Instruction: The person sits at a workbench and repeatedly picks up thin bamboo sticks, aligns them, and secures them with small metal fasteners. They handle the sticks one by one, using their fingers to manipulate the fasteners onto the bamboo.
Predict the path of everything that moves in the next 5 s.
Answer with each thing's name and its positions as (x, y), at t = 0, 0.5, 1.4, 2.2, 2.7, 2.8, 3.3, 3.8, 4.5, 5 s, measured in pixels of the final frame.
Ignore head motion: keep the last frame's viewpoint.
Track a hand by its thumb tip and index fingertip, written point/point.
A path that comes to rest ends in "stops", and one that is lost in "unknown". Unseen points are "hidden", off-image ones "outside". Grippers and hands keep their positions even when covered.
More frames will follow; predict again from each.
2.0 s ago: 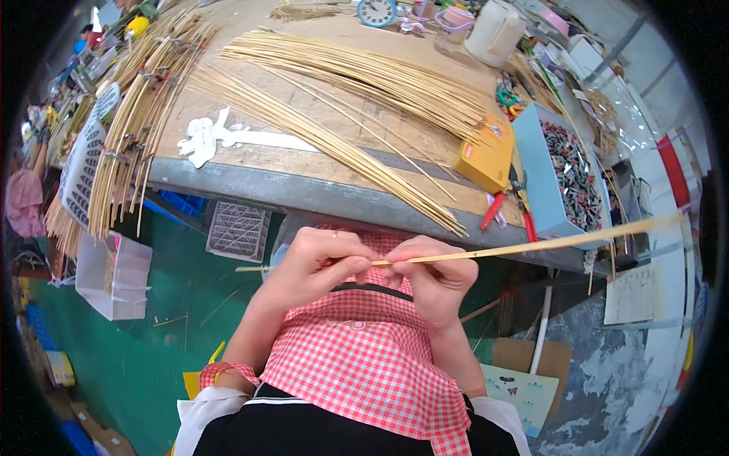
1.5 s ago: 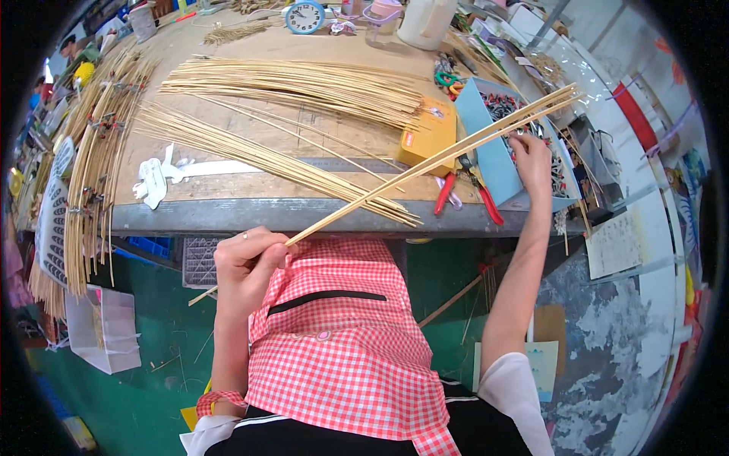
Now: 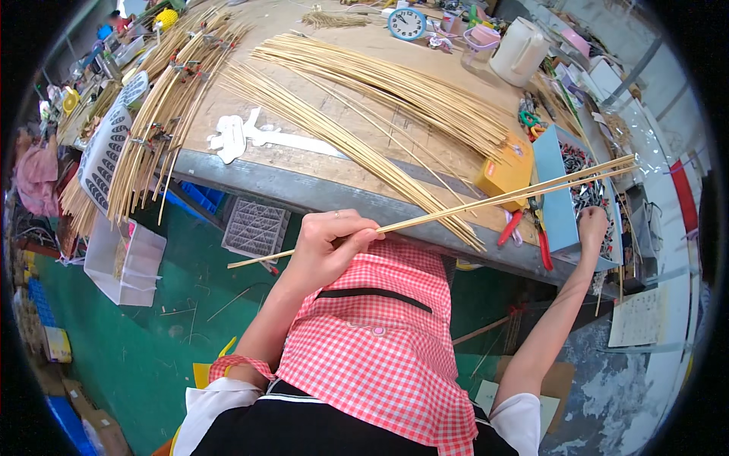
bundle of thin bamboo sticks: (421, 219) (418, 220) (430, 212) (434, 221) (428, 226) (429, 230) (432, 232) (426, 254) (429, 259) (434, 259)
small red-tipped metal clip: hidden (606, 206) (512, 225) (406, 242) (405, 245) (406, 247) (420, 245) (429, 261) (412, 269) (407, 271)
left hand: (374, 233)/(377, 233) (376, 233)/(378, 232) (371, 229)/(376, 227) (383, 236)/(387, 233) (385, 237)/(388, 235) (385, 239)/(390, 238) (365, 220)/(378, 216) (392, 260)/(394, 251) (392, 266)/(396, 256) (387, 267)/(390, 259)
right hand: (585, 208)/(588, 210) (608, 209)/(607, 210) (527, 225)/(526, 211) (418, 249)/(411, 236) (413, 253)/(407, 239) (411, 257)/(406, 242) (420, 256)/(418, 241) (425, 267)/(420, 256) (415, 273)/(409, 262) (464, 262)/(471, 230)

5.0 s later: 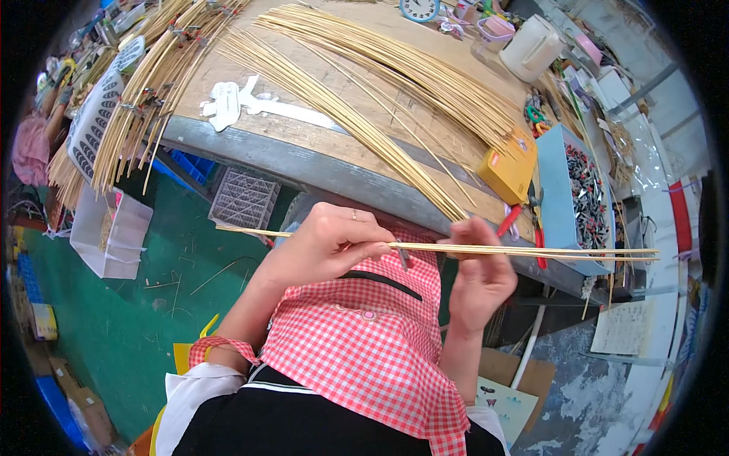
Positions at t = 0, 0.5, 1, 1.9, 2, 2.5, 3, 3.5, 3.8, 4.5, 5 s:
bundle of thin bamboo sticks: (433, 247) (430, 252) (404, 268) (424, 308) (421, 294) (402, 216) (389, 215) (384, 231) (379, 226) (374, 218) (387, 230)
small red-tipped metal clip: (403, 258) (339, 269) hidden hidden hidden hidden hidden hidden hidden hidden hidden
small dark metal clip: hidden hidden hidden hidden hidden hidden hidden hidden (593, 222) (428, 233) (410, 239)
left hand: (383, 251)/(387, 244) (371, 244)/(386, 210) (384, 272)/(390, 259) (382, 298)/(387, 291) (377, 286)/(377, 281) (355, 235)/(352, 236) (350, 227)/(351, 231) (372, 235)/(370, 233) (373, 231)/(373, 229) (371, 221)/(370, 214) (384, 233)/(384, 225)
right hand: (466, 254)/(475, 220) (409, 251)/(406, 241) (413, 282)/(432, 255) (421, 322)/(432, 307) (441, 311)/(446, 293) (566, 226)/(568, 225) (577, 223)/(581, 220) (589, 228)/(587, 224) (591, 230)/(594, 214) (429, 242)/(423, 219) (413, 245)/(406, 229)

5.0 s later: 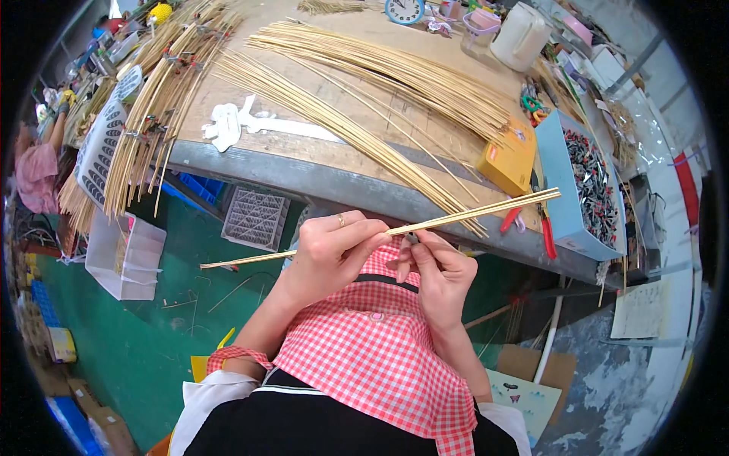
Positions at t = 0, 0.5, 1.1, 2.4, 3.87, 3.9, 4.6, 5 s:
bundle of thin bamboo sticks: (387, 233) (390, 234) (414, 233) hidden hidden hidden hidden hidden
bundle of thin bamboo sticks: hidden hidden hidden hidden (259, 145) (257, 148) (259, 154) (250, 157)
small dark metal clip: (411, 239) (410, 243) (535, 257) hidden hidden hidden hidden hidden
left hand: (384, 235)/(384, 227) (387, 238)/(386, 231) (223, 169)/(234, 160) (105, 162)/(102, 156) (285, 162)/(295, 150) (281, 163)/(292, 151) (278, 163)/(284, 164) (264, 161)/(273, 161)
right hand: (415, 245)/(407, 230) (409, 253)/(407, 229) (562, 240)/(548, 237) (567, 235)/(558, 223) (408, 245)/(409, 245) (404, 249)/(405, 248) (412, 246)/(415, 245) (401, 256)/(403, 253)

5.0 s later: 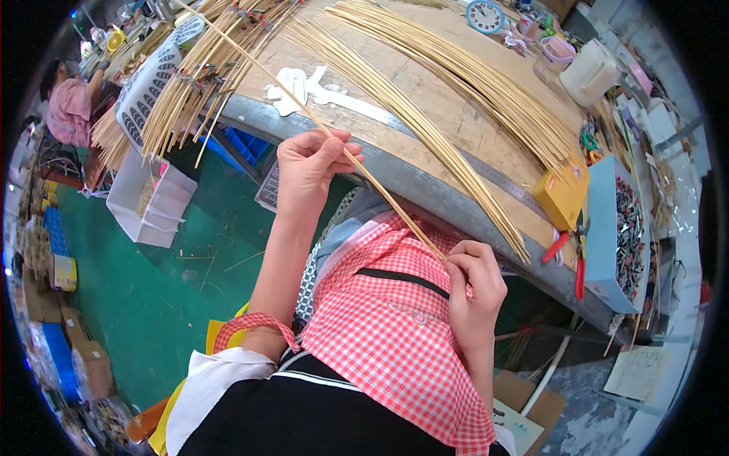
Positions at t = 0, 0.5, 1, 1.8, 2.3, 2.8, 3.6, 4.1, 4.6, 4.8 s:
bundle of thin bamboo sticks: (322, 128) (324, 135) (324, 132) (333, 131) (342, 127) (464, 160) (532, 140) (556, 166) (535, 111) (532, 107)
left hand: (336, 135)/(343, 137) (340, 142)/(343, 147) (342, 141)/(345, 147) (355, 147)/(355, 156) (381, 168)/(379, 170) (445, 152)/(456, 136) (471, 193)/(478, 181) (457, 187)/(465, 182) (421, 189)/(427, 194) (420, 189)/(428, 197)
right hand: (452, 264)/(455, 261) (482, 224)/(487, 221) (495, 211)/(498, 211) (450, 259)/(451, 257) (421, 245)/(425, 234) (458, 231)/(459, 223) (490, 178)/(491, 173) (509, 178)/(502, 181) (618, 261)/(621, 259) (616, 252)/(615, 259)

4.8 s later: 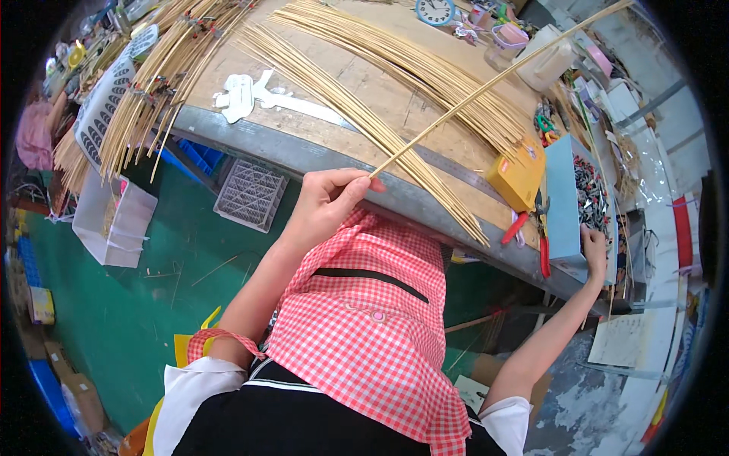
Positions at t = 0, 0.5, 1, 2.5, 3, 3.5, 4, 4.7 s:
bundle of thin bamboo sticks: (478, 92) (482, 101) (444, 92) (507, 167) (508, 175) (518, 224) (485, 222) (446, 244)
small red-tipped metal clip: hidden (608, 228) (388, 202) (440, 208) (439, 209) (421, 239) hidden hidden
left hand: (368, 183)/(377, 191) (373, 187)/(382, 196) (360, 172)/(371, 181) (394, 212)/(397, 217) (392, 215)/(396, 219) (385, 225)/(390, 224) (395, 240)/(416, 216) (374, 239)/(382, 231)
right hand: (582, 229)/(581, 236) (608, 235)/(602, 233) (410, 200)/(406, 193) (442, 217)/(436, 202) (441, 218)/(436, 202) (517, 224)/(509, 216) (386, 233)/(391, 216) (450, 256)/(462, 228)

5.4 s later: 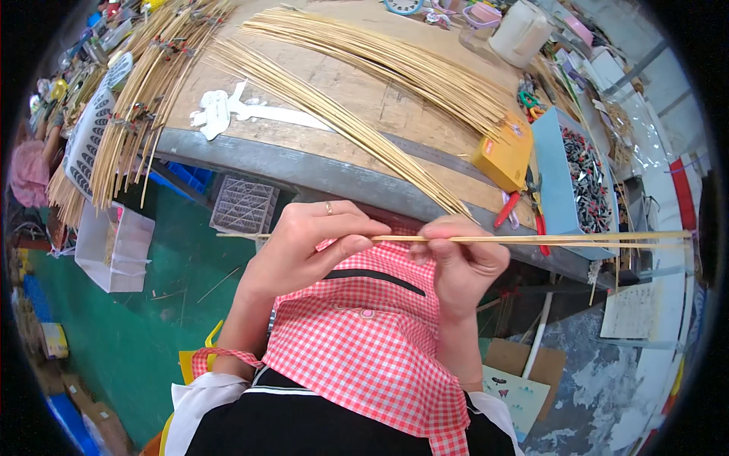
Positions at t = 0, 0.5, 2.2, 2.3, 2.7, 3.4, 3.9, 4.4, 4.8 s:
bundle of thin bamboo sticks: (439, 239) (467, 214) (401, 198) (404, 199) (407, 201) (406, 220) (401, 234) (397, 246) (403, 240)
small red-tipped metal clip: hidden hidden (248, 246) (248, 246) (254, 247) (252, 249) (239, 247) (252, 270) (237, 259)
small dark metal clip: hidden hidden (402, 221) (400, 220) (395, 219) (399, 238) (341, 258) hidden hidden
left hand: (370, 243)/(379, 229) (347, 231)/(352, 224) (359, 210)/(361, 202) (360, 211)/(363, 203) (363, 214)/(367, 205) (370, 227)/(376, 222) (359, 228)/(369, 201) (376, 252)/(380, 240) (364, 245)/(367, 237)
right hand: (429, 236)/(429, 231) (502, 203)/(498, 185) (403, 231)/(398, 209) (403, 231)/(397, 210) (399, 230)/(396, 210) (446, 228)/(437, 207) (396, 232)/(387, 224) (358, 253)/(355, 249) (461, 231)/(461, 220)

